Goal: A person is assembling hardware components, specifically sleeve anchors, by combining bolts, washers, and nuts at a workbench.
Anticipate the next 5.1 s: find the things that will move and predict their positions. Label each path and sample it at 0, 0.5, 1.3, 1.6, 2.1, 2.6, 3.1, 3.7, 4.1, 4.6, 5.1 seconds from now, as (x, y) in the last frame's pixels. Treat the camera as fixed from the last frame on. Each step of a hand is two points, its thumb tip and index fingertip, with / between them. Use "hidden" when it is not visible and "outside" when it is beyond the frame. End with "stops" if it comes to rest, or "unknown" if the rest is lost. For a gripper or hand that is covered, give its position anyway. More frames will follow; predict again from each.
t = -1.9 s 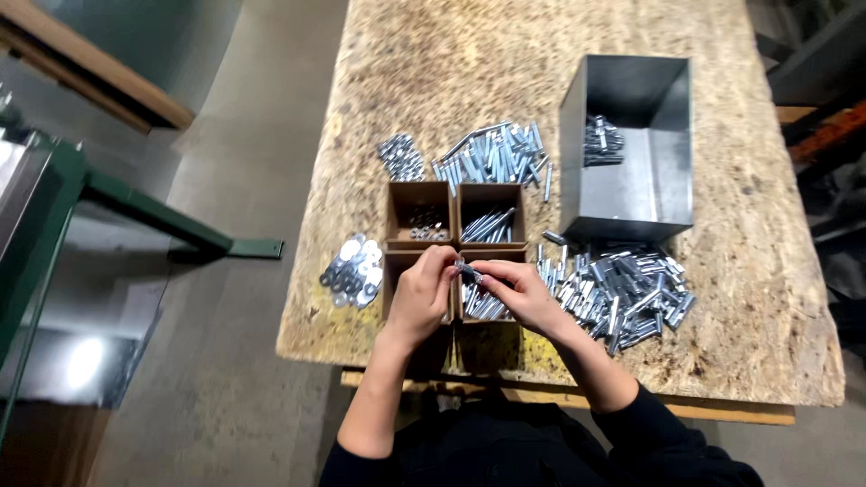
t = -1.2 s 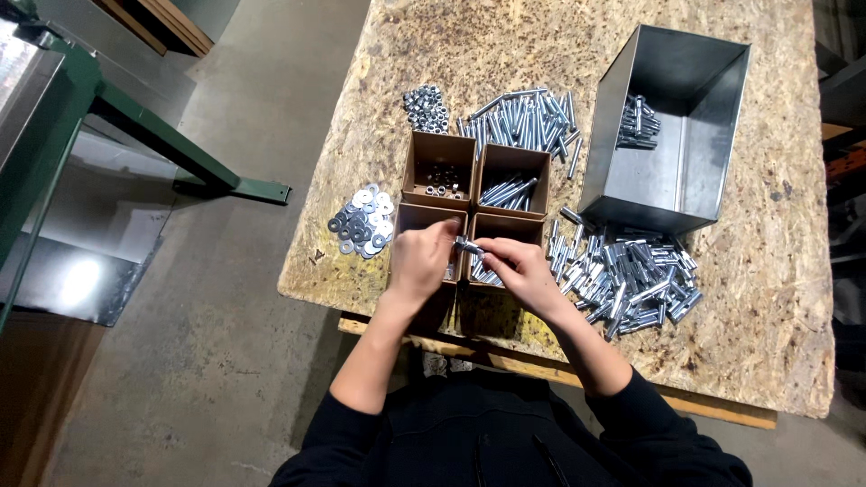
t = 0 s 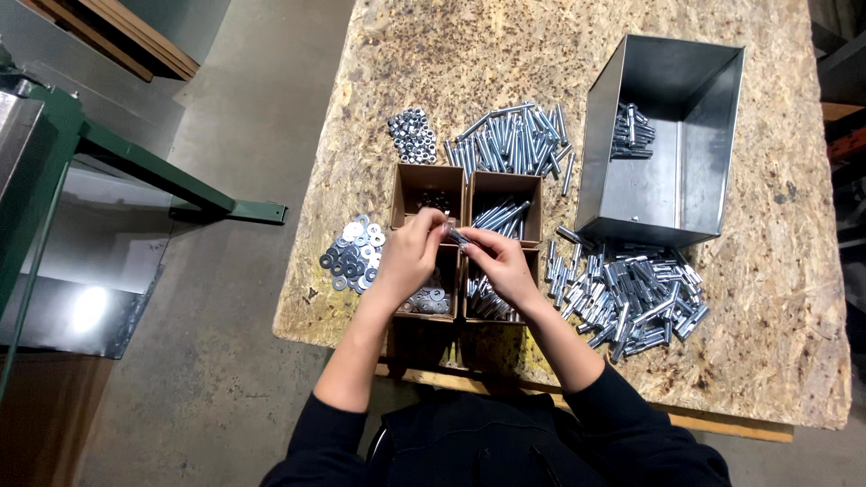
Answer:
steel sleeve anchor bolt: (459, 238) (494, 217) (471, 244) (503, 268) (521, 283) (507, 286) (568, 286) (497, 217) hidden hidden hidden
left hand: (442, 231)/(451, 223) (446, 217)/(437, 207) (466, 249)/(471, 229) (441, 278)/(446, 276) (431, 272)/(440, 269) (485, 275)/(496, 271) (499, 281)/(503, 283) (406, 265)/(419, 263) (415, 268)/(426, 265) (471, 258)/(476, 254) (525, 228)/(528, 229)
right hand: (464, 245)/(456, 229) (498, 230)/(492, 213) (477, 258)/(471, 240) (509, 281)/(501, 262) (529, 294)/(521, 276) (524, 302)/(518, 288) (576, 286)/(563, 287) (497, 224)/(493, 217) (492, 215)/(491, 217) (609, 199)/(602, 191) (658, 186)/(653, 183)

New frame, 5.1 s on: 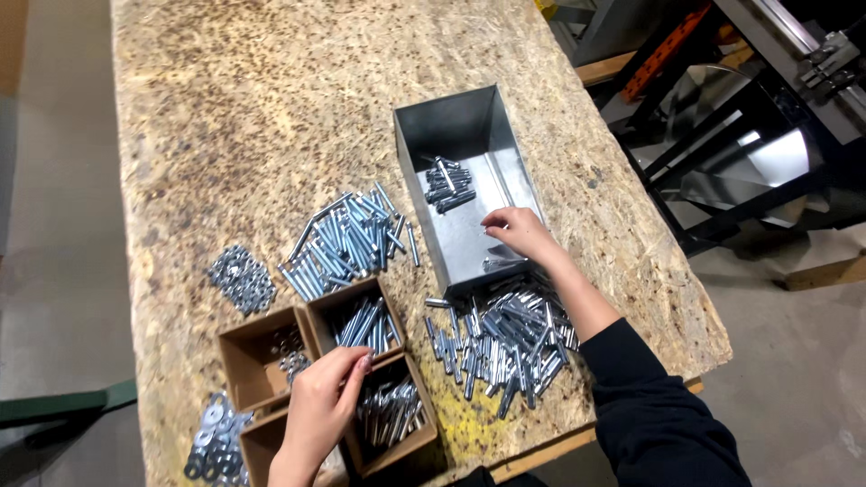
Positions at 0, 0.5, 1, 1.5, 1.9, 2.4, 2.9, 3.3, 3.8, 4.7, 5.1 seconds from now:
steel sleeve anchor bolt: (502, 262) (495, 260) (484, 249) (496, 207) (438, 298) (322, 446) (305, 470) (304, 462) (320, 418) (323, 412) (343, 422)
left hand: (364, 361)/(371, 357) (380, 327)/(388, 320) (382, 317)/(387, 315) (370, 334)/(377, 331) (354, 391)/(358, 373) (318, 447)/(319, 437) (292, 450)/(300, 453) (290, 441)/(302, 436) (259, 406)/(279, 433) (327, 429)/(320, 385) (308, 436)/(305, 410)
right hand: (486, 229)/(482, 226) (489, 261)/(485, 255) (496, 259)/(492, 251) (487, 223)/(483, 205) (445, 301)/(433, 264) (334, 448)/(318, 436) (315, 464)/(298, 459) (316, 458)/(299, 450) (335, 420)/(319, 409) (341, 401)/(328, 389) (354, 427)/(341, 413)

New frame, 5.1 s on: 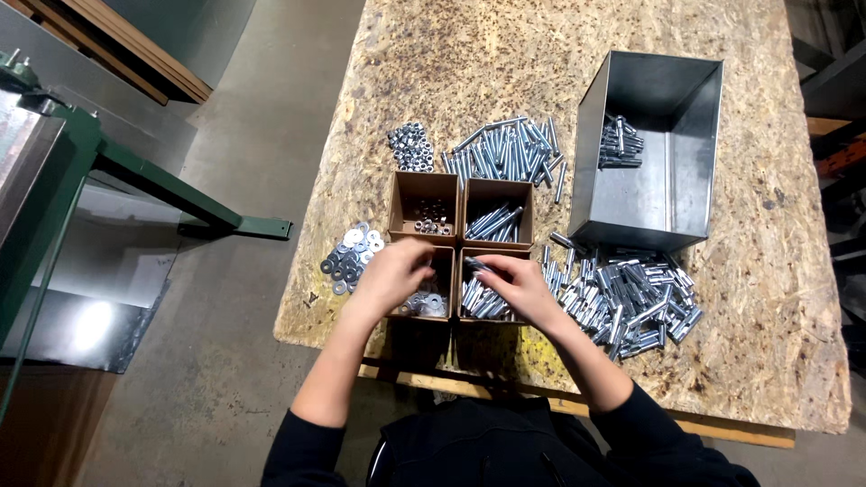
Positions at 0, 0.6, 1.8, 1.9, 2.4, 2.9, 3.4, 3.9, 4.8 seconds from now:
steel sleeve anchor bolt: (476, 265) (486, 285) (570, 272) (570, 270) (497, 220) hidden hidden hidden hidden
steel sleeve anchor bolt: hidden hidden hidden hidden hidden hidden hidden (644, 120) (625, 131)
left hand: (433, 274)/(438, 255) (482, 299)/(485, 267) (494, 291)/(503, 288) (493, 294)/(498, 287) (432, 285)/(433, 289) (444, 280)/(445, 283) (489, 265)/(487, 265) (515, 227)/(514, 228) (518, 204)/(515, 210)
right hand: (478, 278)/(471, 264) (495, 296)/(485, 278) (572, 282)/(563, 270) (571, 281)/(562, 268) (505, 222)/(498, 222) (496, 215)/(496, 224) (591, 234)/(583, 226) (678, 202)/(676, 196) (621, 158)/(632, 144)

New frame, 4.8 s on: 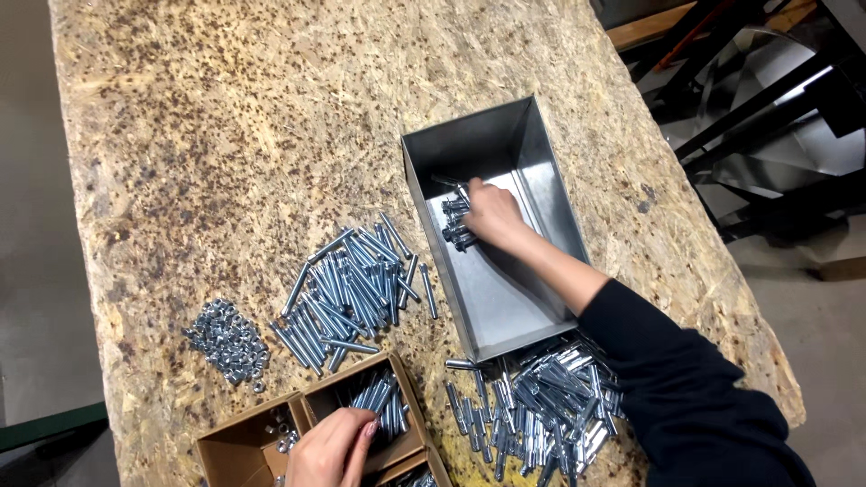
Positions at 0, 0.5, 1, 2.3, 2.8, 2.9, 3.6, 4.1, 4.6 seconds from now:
steel sleeve anchor bolt: (464, 198) (502, 247) (443, 482) outside outside outside outside (310, 480) outside
short steel sleeve: hidden hidden (448, 443) outside outside outside outside (329, 444) (342, 481)
left hand: (373, 423)/(376, 423) (368, 451)/(373, 449) outside outside outside outside outside (292, 431)/(285, 442) (276, 476)/(283, 453)
right hand: (476, 216)/(480, 195) (509, 252)/(493, 232) (457, 452)/(437, 439) outside outside outside outside/(312, 486) (344, 455)/(325, 448) (354, 483)/(334, 472)

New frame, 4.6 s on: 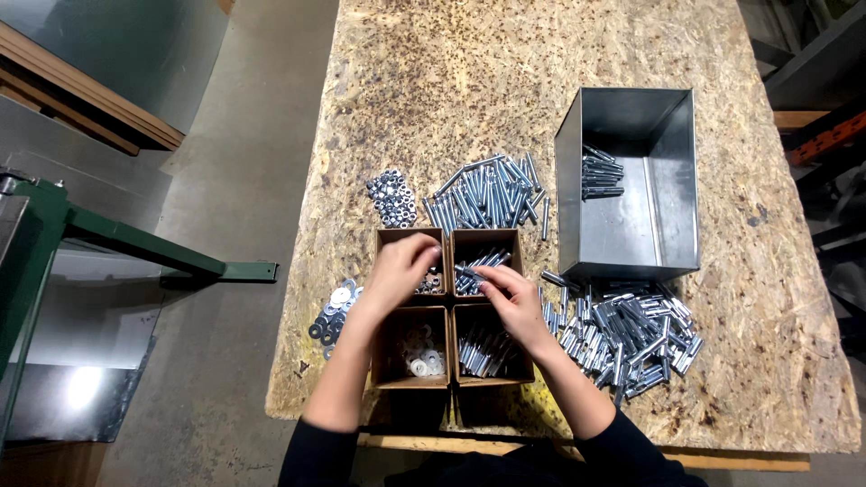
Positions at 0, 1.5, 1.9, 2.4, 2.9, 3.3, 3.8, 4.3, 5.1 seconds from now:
steel sleeve anchor bolt: (472, 275) (481, 374) (549, 342) (575, 349) (530, 314) (489, 271) hidden hidden hidden
short steel sleeve: (474, 276) (478, 374) (459, 337) hidden hidden hidden hidden hidden hidden
left hand: (433, 255)/(436, 251) (474, 386)/(479, 367) (460, 328)/(465, 320) (527, 337)/(506, 336) (434, 353)/(434, 349) (402, 352)/(404, 347) (423, 343)/(425, 337) (488, 343)/(490, 344) (514, 308)/(517, 305)
right hand: (480, 281)/(472, 267) (491, 382)/(475, 366) (557, 355)/(546, 354) (587, 355)/(576, 355) (542, 324)/(532, 308) (490, 270)/(484, 268) (510, 272)/(500, 264) (592, 310)/(586, 303) (611, 212)/(608, 196)

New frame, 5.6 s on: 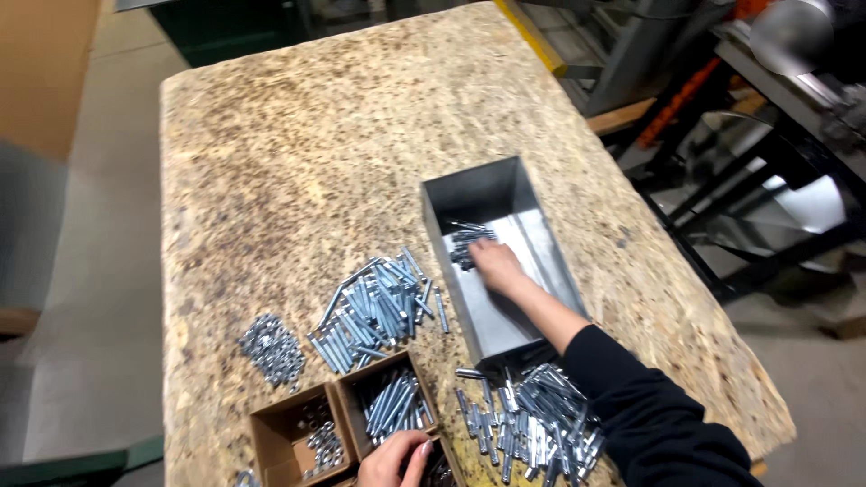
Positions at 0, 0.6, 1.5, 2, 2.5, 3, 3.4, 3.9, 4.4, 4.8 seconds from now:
steel sleeve anchor bolt: (467, 264) (477, 270) outside outside outside outside outside (347, 466) (347, 431) (379, 426)
left hand: (424, 442)/(427, 442) (404, 467)/(409, 464) outside outside outside outside outside (313, 454)/outside (307, 428)/(320, 461) (331, 426)/(320, 416)
right hand: (482, 262)/(475, 256) (492, 267)/(487, 261) outside outside outside outside outside outside/(344, 486) (366, 455)/(351, 449) (383, 456)/(372, 441)

